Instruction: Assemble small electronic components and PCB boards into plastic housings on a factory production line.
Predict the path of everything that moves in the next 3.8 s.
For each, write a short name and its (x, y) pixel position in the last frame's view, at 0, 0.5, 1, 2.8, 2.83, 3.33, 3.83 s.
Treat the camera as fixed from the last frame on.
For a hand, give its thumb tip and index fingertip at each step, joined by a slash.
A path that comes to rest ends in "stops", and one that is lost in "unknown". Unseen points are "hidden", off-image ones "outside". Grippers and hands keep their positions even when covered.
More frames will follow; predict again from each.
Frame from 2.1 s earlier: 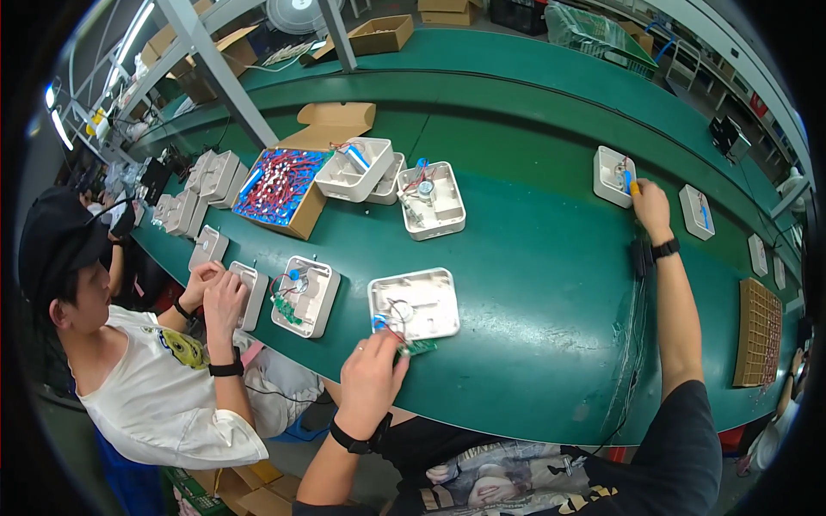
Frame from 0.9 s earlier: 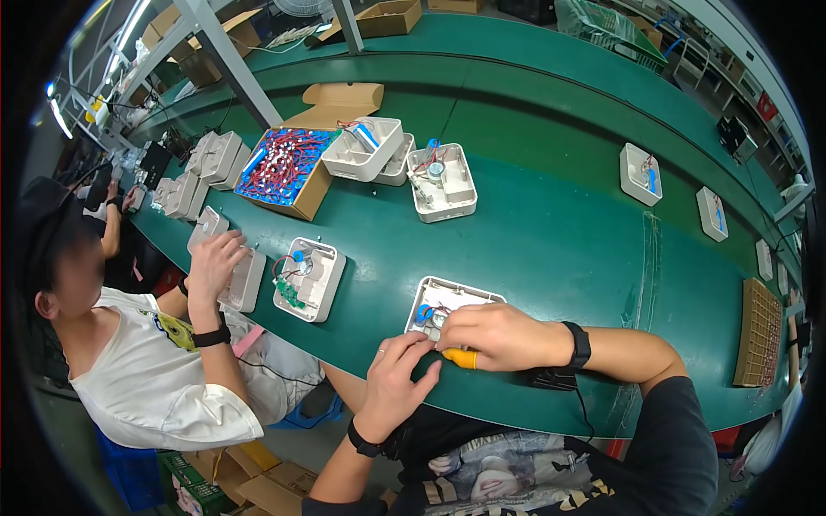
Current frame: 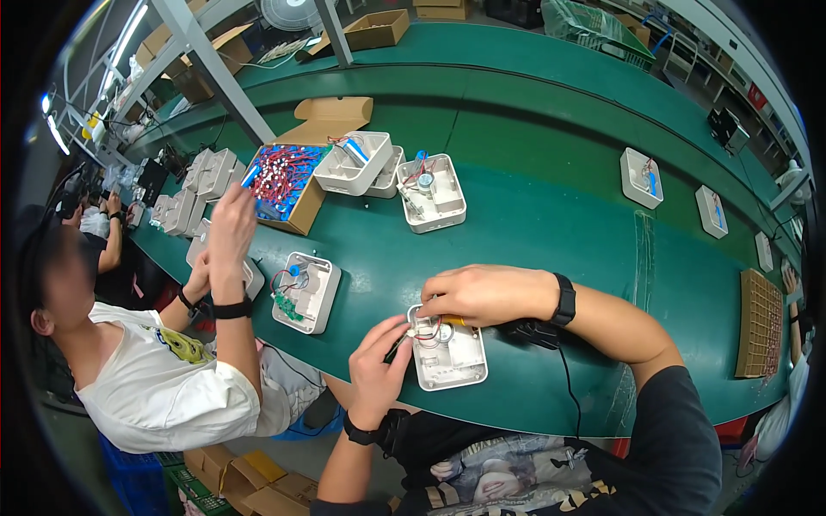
white plastic housing: (448, 348) (467, 375) (465, 376) (488, 370) stops
green circuit board: (398, 344) (444, 337) (453, 335) (461, 338) stops
blue cylindrical battery: (457, 313) (499, 308) hidden (533, 293) (533, 293) hidden hidden
left hand: (410, 343)/(410, 325) (449, 337)/(447, 321) (448, 326)/(452, 317) (454, 356)/(449, 344) stops
right hand: (452, 321)/(421, 315) (498, 326)/(473, 311) (480, 343)/(470, 330) (492, 340)/(483, 332) (492, 341)/(483, 332) (488, 335)/(480, 330) (486, 334)/(484, 329)

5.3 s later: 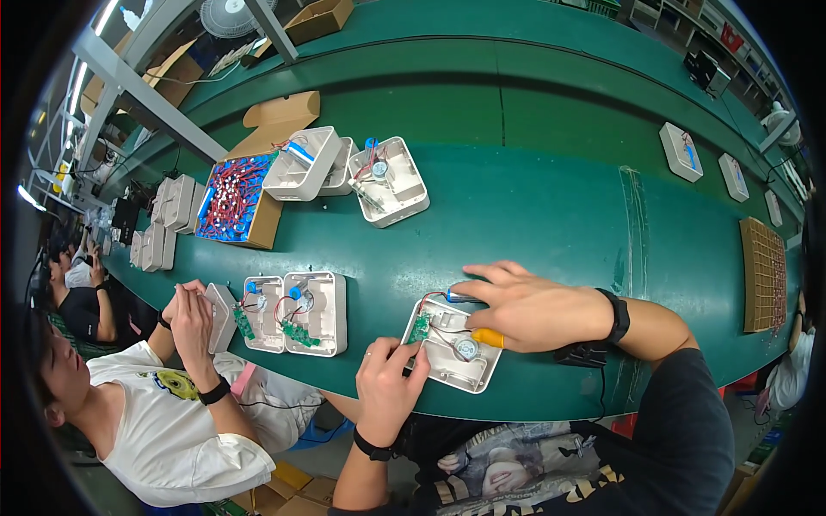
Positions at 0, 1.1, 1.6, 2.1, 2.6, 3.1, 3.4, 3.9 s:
white plastic housing: (453, 346) (461, 351) (459, 351) (459, 354) (442, 355) (426, 366) (433, 365) (526, 210)
green circuit board: (419, 330) (419, 329) (419, 328) (420, 329) (421, 326) (435, 322) (440, 322) (507, 180)
blue cylindrical battery: (458, 295) (479, 294) (470, 322) (459, 327) (444, 327) (451, 332) (464, 331) (545, 203)
left hand: (419, 353)/(414, 349) (419, 351)/(413, 348) (420, 351)/(415, 348) (421, 352)/(415, 349) (422, 351)/(417, 349) (438, 347)/(431, 341) (442, 355)/(434, 337) (405, 316)/(387, 281)
right hand: (485, 344)/(468, 331) (471, 303)/(457, 293) (458, 328)/(445, 312) (456, 334)/(438, 320) (470, 328)/(449, 311) (499, 324)/(476, 306) (506, 319)/(489, 306) (564, 203)/(557, 202)

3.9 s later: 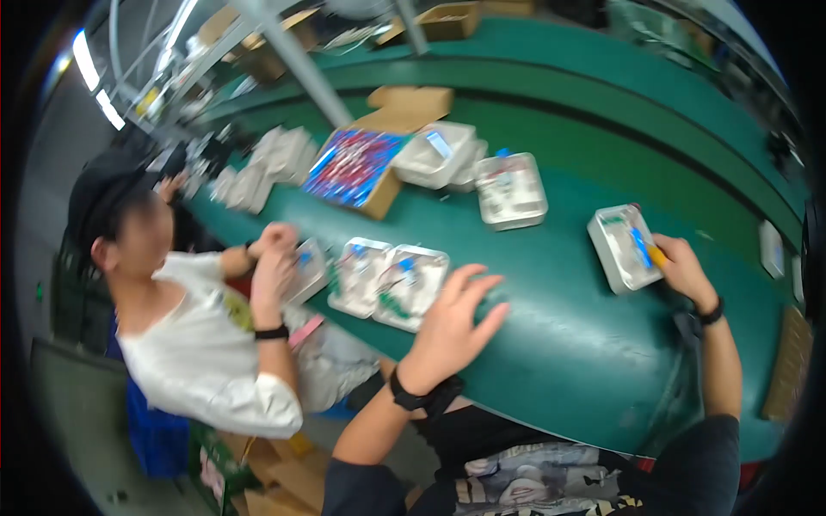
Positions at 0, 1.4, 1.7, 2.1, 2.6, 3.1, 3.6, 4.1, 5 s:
white plastic housing: (626, 248) (710, 209) stops
white plastic housing: (511, 191) (523, 319) (525, 321) (526, 325) (546, 341) (550, 360) (551, 360) (550, 360) (547, 342)
blue cylindrical battery: (640, 246) (718, 214) stops
green circuit board: hidden (497, 296) (506, 311) (517, 307) (521, 312) (522, 334) (526, 331) (525, 329) (519, 329)
blue cylindrical battery: (503, 155) (553, 301) (574, 267) stops
left hand: (506, 309)/(500, 274) (494, 311)/(485, 300) (495, 307)/(492, 309) (508, 312)/(504, 301) (513, 344)/(504, 306) (519, 348)/(517, 322) (517, 350)/(517, 341) (517, 348)/(521, 336) (513, 350)/(511, 344)
right hand: (652, 253)/(646, 251) (551, 317)/(542, 287) (568, 283)/(561, 264) (547, 312)/(540, 299) (549, 317)/(547, 303) (557, 335)/(548, 323) (554, 336)/(551, 328) (554, 334)/(553, 328) (550, 364)/(540, 346)

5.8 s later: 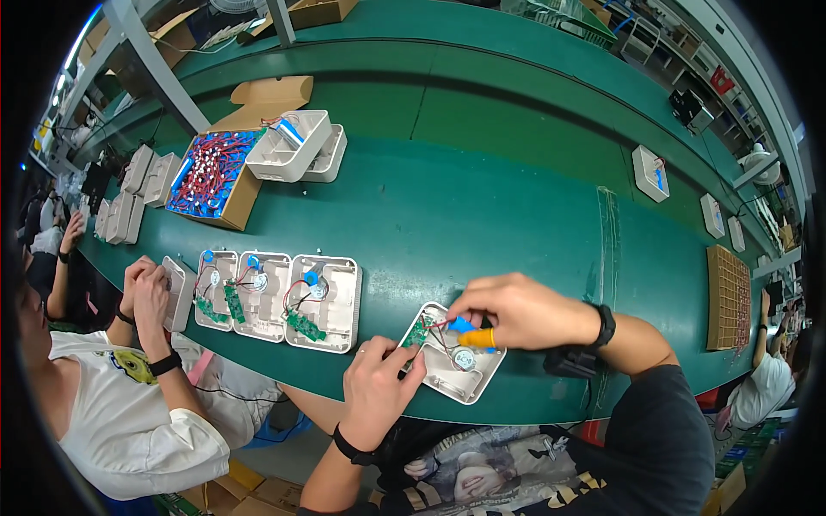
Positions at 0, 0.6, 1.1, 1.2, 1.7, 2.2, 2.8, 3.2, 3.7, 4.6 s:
white plastic housing: (456, 353) (446, 361) (445, 358) (444, 359) (456, 342) (562, 133) (595, 142) stops
white plastic housing: (323, 303) (323, 303) (323, 303) (323, 303) (323, 303) (338, 308) (404, 324) (409, 325) (416, 328) (451, 350)
green circuit board: (417, 334) (422, 340) (423, 339) (423, 339) (429, 323) hidden hidden hidden hidden hidden
blue cylindrical battery: (462, 325) (453, 329) (445, 333) (443, 333) (470, 328) (577, 137) (607, 147) stops
green circuit board: (305, 326) (305, 326) (305, 326) (305, 326) (305, 326) (321, 335) (373, 326) (381, 308) (390, 303) (408, 328)
blue cylindrical battery: (310, 277) (310, 277) (310, 277) (310, 277) (310, 277) (325, 286) (421, 310) (430, 261) (431, 257) (434, 248)
right hand: (468, 343)/(451, 322) (467, 336)/(456, 327) (464, 330)/(449, 321) (467, 332)/(447, 321) (494, 326)/(475, 307) (586, 140)/(583, 132) (478, 283)/(463, 256) (436, 289)/(423, 272) (421, 300)/(407, 290) (445, 321)/(433, 310)

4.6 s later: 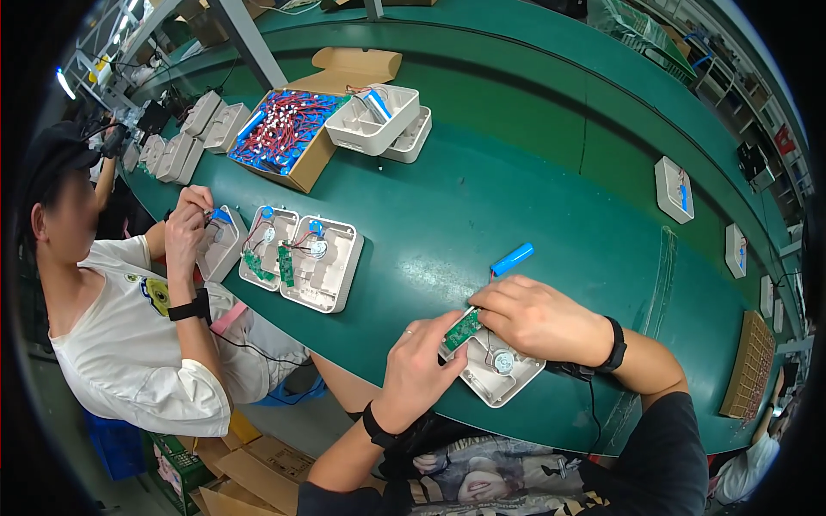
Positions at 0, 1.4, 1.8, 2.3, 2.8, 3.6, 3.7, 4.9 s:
blue cylindrical battery: (512, 259) (512, 259) (512, 259) (512, 259) (512, 259) (508, 320) (505, 333) hidden
left hand: (460, 347)/(455, 311) (461, 350)/(462, 340) (459, 350)/(457, 341) (456, 355)/(452, 347) unknown
right hand: (498, 330)/(489, 317) (499, 333)/(487, 324) (496, 330)/(493, 329) (526, 324)/(512, 311) (495, 374)/(484, 347) (511, 324)/(494, 305) (505, 341)/(488, 321) (497, 330)/(488, 315)

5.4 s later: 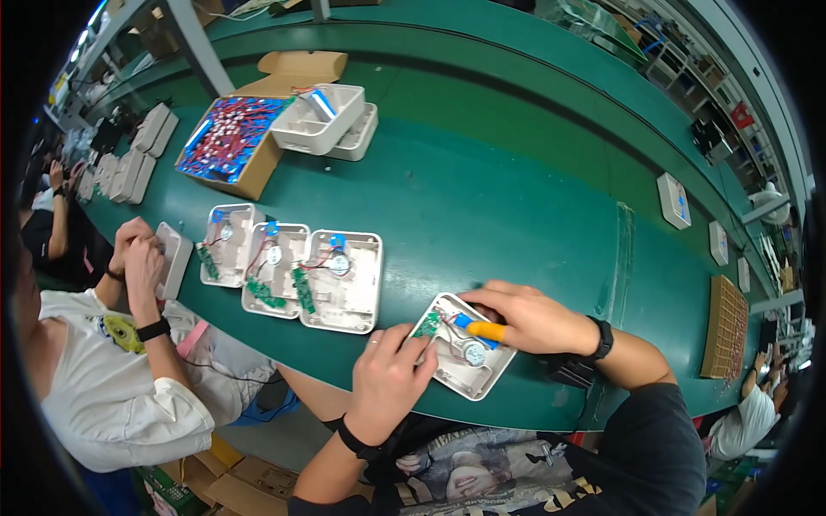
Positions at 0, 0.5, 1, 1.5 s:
white plastic housing: (465, 346) (549, 188) (587, 152) (605, 150)
white plastic housing: (341, 280) (377, 297) (420, 326) (417, 329)
green circuit board: (429, 326) (532, 157) hidden hidden
blue cylindrical battery: (474, 329) (567, 188) (600, 151) (617, 156)
blue cylindrical battery: (337, 241) (370, 253) (454, 313) (465, 277)
left hand: (428, 352)/(421, 343) (394, 351)/(381, 328) (382, 328)/(367, 309) (382, 325)/(375, 323)
right hand: (483, 325)/(461, 301) (572, 183)/(567, 179) (585, 157)/(586, 146) (463, 303)/(440, 279)

